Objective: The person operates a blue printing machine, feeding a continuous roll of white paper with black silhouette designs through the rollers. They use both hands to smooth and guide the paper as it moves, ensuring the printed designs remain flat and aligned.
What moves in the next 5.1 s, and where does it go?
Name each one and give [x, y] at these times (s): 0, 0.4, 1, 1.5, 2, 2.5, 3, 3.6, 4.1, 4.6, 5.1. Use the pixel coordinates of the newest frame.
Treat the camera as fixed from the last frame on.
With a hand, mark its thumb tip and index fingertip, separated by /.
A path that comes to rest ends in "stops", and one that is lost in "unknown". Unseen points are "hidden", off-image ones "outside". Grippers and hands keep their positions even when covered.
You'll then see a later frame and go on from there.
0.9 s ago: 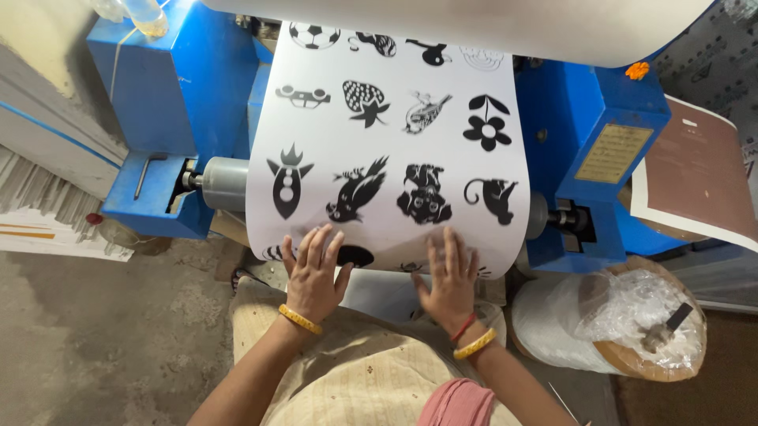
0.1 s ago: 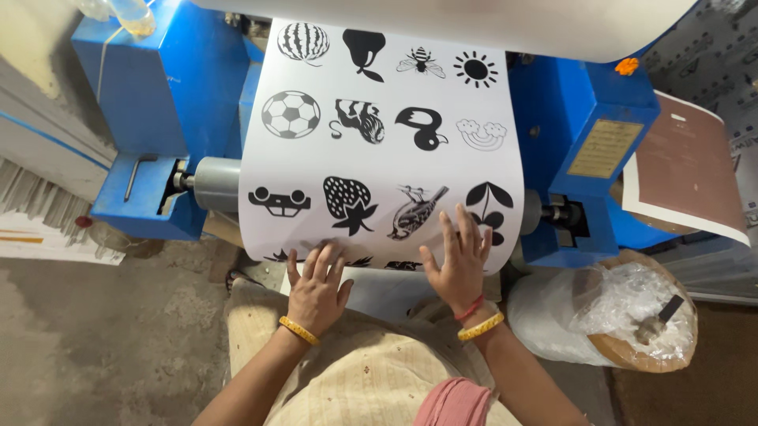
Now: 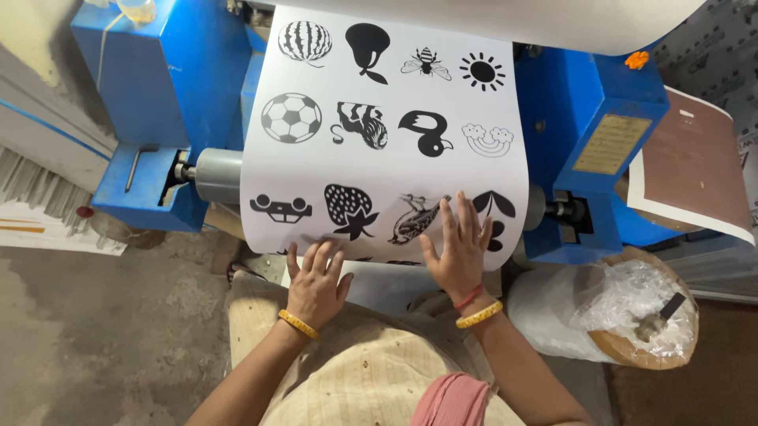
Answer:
left hand: [349, 276]/[342, 250] [356, 237]/[348, 206] [354, 279]/[351, 247] [362, 243]/[352, 206] [353, 275]/[348, 243] [361, 253]/[355, 216] [348, 261]/[343, 229] [358, 275]/[354, 239] [353, 265]/[347, 233] [357, 260]/[354, 222] [353, 287]/[348, 254]
right hand: [422, 239]/[443, 203] [418, 275]/[431, 242] [422, 240]/[439, 203] [429, 267]/[442, 237] [413, 241]/[431, 204] [432, 255]/[449, 226] [414, 259]/[430, 223] [433, 255]/[450, 222] [412, 279]/[424, 244] [434, 266]/[450, 232] [419, 249]/[438, 212]

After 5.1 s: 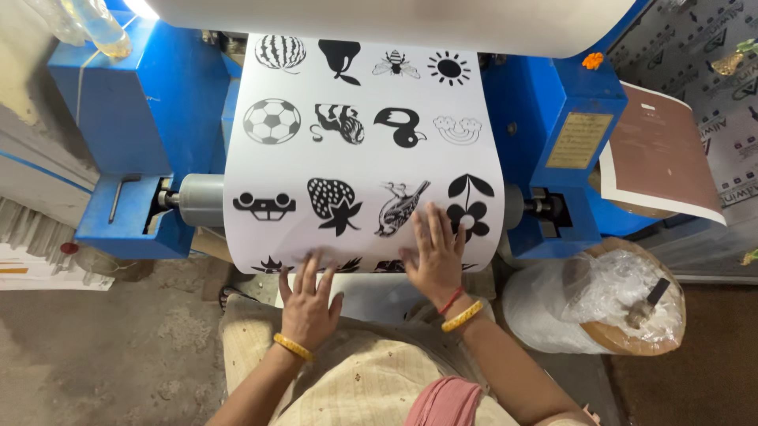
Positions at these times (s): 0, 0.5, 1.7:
left hand: [340, 294]/[333, 261] [347, 250]/[337, 213] [347, 282]/[344, 248]
right hand: [402, 250]/[416, 213] [409, 285]/[420, 250] [413, 268]/[428, 232]

